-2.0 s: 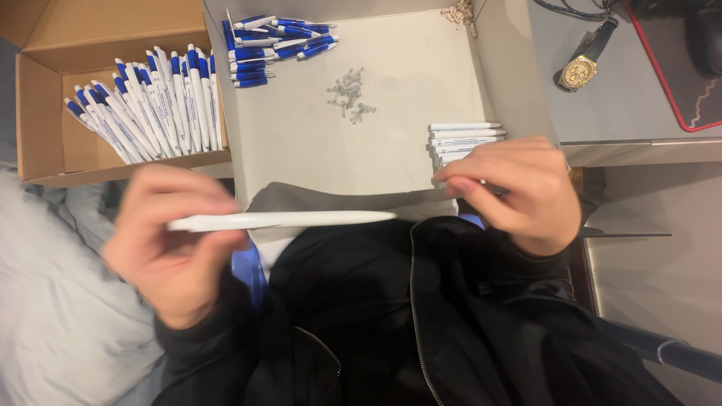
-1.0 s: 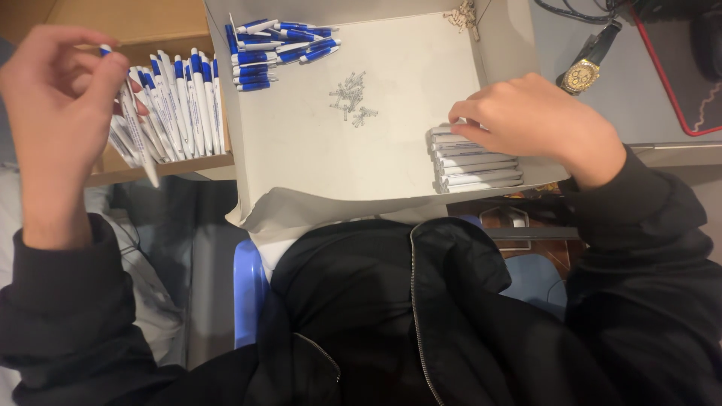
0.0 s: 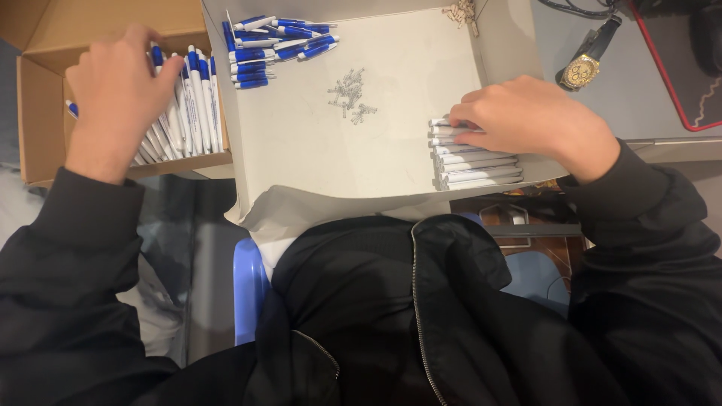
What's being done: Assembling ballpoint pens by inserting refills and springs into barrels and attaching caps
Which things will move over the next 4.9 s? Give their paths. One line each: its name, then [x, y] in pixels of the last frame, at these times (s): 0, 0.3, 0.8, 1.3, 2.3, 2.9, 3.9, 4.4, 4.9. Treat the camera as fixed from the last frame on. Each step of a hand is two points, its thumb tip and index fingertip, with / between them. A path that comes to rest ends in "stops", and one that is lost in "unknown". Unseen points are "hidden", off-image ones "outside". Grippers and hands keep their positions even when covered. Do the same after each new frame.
thin white ink refill: hidden hidden hidden hidden hidden [334, 197] [350, 83] [355, 89] [358, 92]
left hand: [175, 57]/[157, 45] [181, 55]/[161, 49] [192, 17]/[166, 8] [309, 137]/[298, 138] [287, 190]/[288, 192] [287, 194]/[288, 195] [333, 96]/[323, 91] [336, 101]/[327, 97] [327, 95]/[326, 102]

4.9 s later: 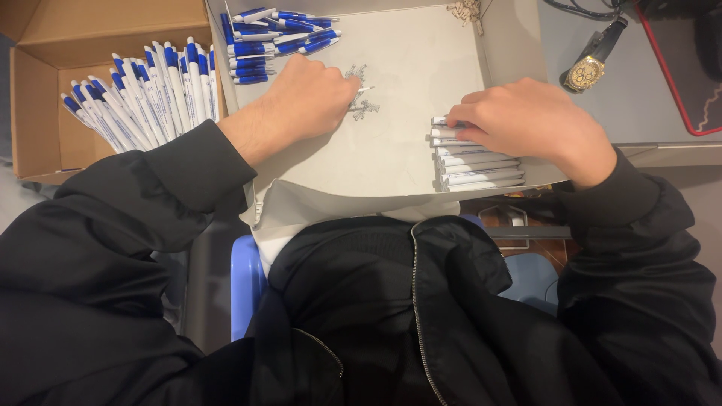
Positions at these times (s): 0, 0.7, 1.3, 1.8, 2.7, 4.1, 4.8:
thin white ink refill: [359, 91] [357, 85] [358, 85] [357, 91] [358, 86] [353, 89] [352, 121]
left hand: [327, 94]/[327, 101] [329, 91]/[325, 98] [347, 107]/[325, 94] [329, 88]/[318, 102] [343, 101]/[325, 93] [338, 99]/[317, 88] [346, 133]/[314, 122]

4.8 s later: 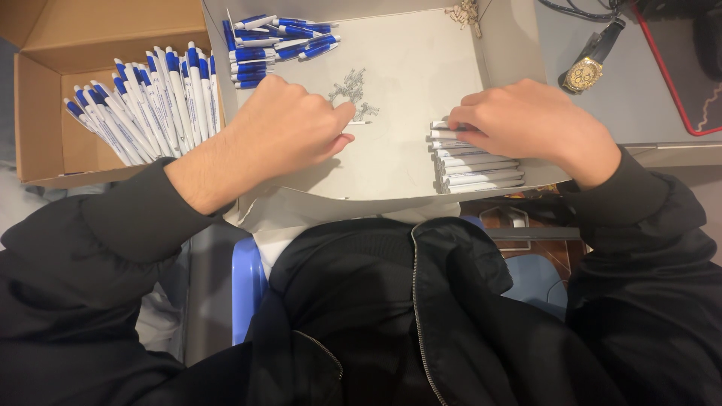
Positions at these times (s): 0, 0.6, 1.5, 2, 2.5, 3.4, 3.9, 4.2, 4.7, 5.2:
thin white ink refill: [352, 123] [352, 133] [357, 129] [355, 145] [355, 145] [366, 172] [376, 193] [373, 201] [374, 209] [372, 209]
white pen barrel: hidden hidden hidden hidden hidden [474, 119] [453, 139] [450, 160] [446, 187] [443, 184]
left hand: [346, 135]/[314, 124] [356, 123]/[332, 129] [346, 130]/[345, 122] [344, 140]/[344, 130] [332, 133]/[333, 132] [336, 145]/[344, 148] [342, 148]/[377, 154] [368, 140]/[381, 163] [402, 164]/[378, 174] [407, 172]/[389, 170]
right hand: [464, 130]/[466, 132] [465, 129]/[466, 133] [464, 136]/[468, 134] [464, 135]/[469, 133] [465, 136]/[468, 133] [486, 125]/[484, 119] [483, 141]/[461, 136] [437, 164]/[436, 149] [423, 182]/[429, 171] [437, 175]/[430, 166]

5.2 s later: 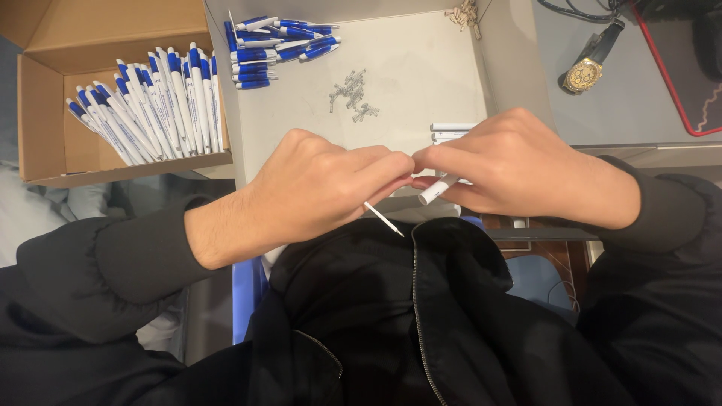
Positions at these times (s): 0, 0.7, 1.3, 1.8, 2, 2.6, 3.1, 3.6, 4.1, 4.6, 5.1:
thin white ink refill: [372, 210] [399, 150] [391, 161] [392, 162] [394, 162] [397, 164] [401, 170] [381, 176] [391, 168] [391, 172] [400, 180]
small metal spring: [412, 176] [420, 149] [418, 157] [418, 160] [417, 159] [412, 163] [409, 169] [394, 172] [397, 167] [396, 172] hidden
white pen barrel: [443, 185] [454, 176] [468, 174] [465, 178] [467, 178] [462, 181] [457, 185] [421, 164] [419, 168] [417, 169] [411, 177]
left hand: [407, 173]/[389, 171] [401, 181]/[389, 145] [362, 155]/[375, 156] [373, 162]/[375, 159] [371, 160]/[377, 159] [376, 162]/[381, 158] [391, 169]/[384, 165] [370, 165]/[355, 178] [379, 162]/[361, 168] [378, 166]/[363, 170] [397, 172]/[380, 169]
right hand: [437, 176]/[430, 167] [442, 172]/[446, 161] [443, 146]/[443, 154] [435, 152]/[439, 154] [434, 154]/[440, 153] [430, 157]/[434, 155] [423, 166]/[430, 161] [428, 164]/[413, 150] [424, 171]/[414, 156] [422, 172]/[417, 159] [414, 180]/[434, 172]

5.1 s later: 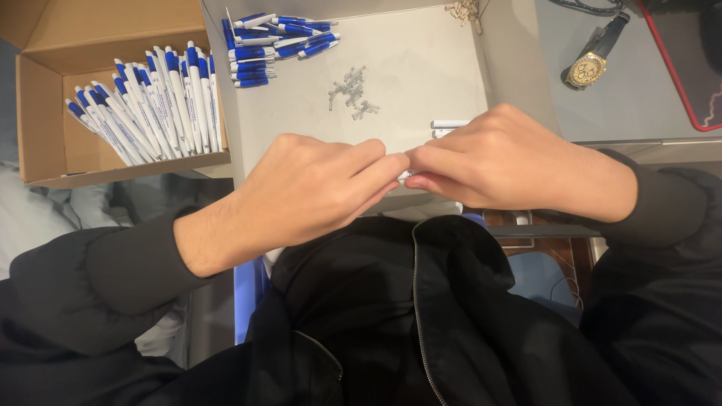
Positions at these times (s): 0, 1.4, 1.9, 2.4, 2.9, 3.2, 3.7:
white pen barrel: [411, 175] [380, 155] [373, 165] [374, 167] [378, 169] [379, 169] [378, 158]
left hand: [396, 170]/[379, 168] [369, 153]/[346, 153] [343, 145]/[331, 167] [341, 146]/[335, 168] [327, 146]/[345, 167] [378, 159]/[355, 167] [377, 162]/[378, 163]

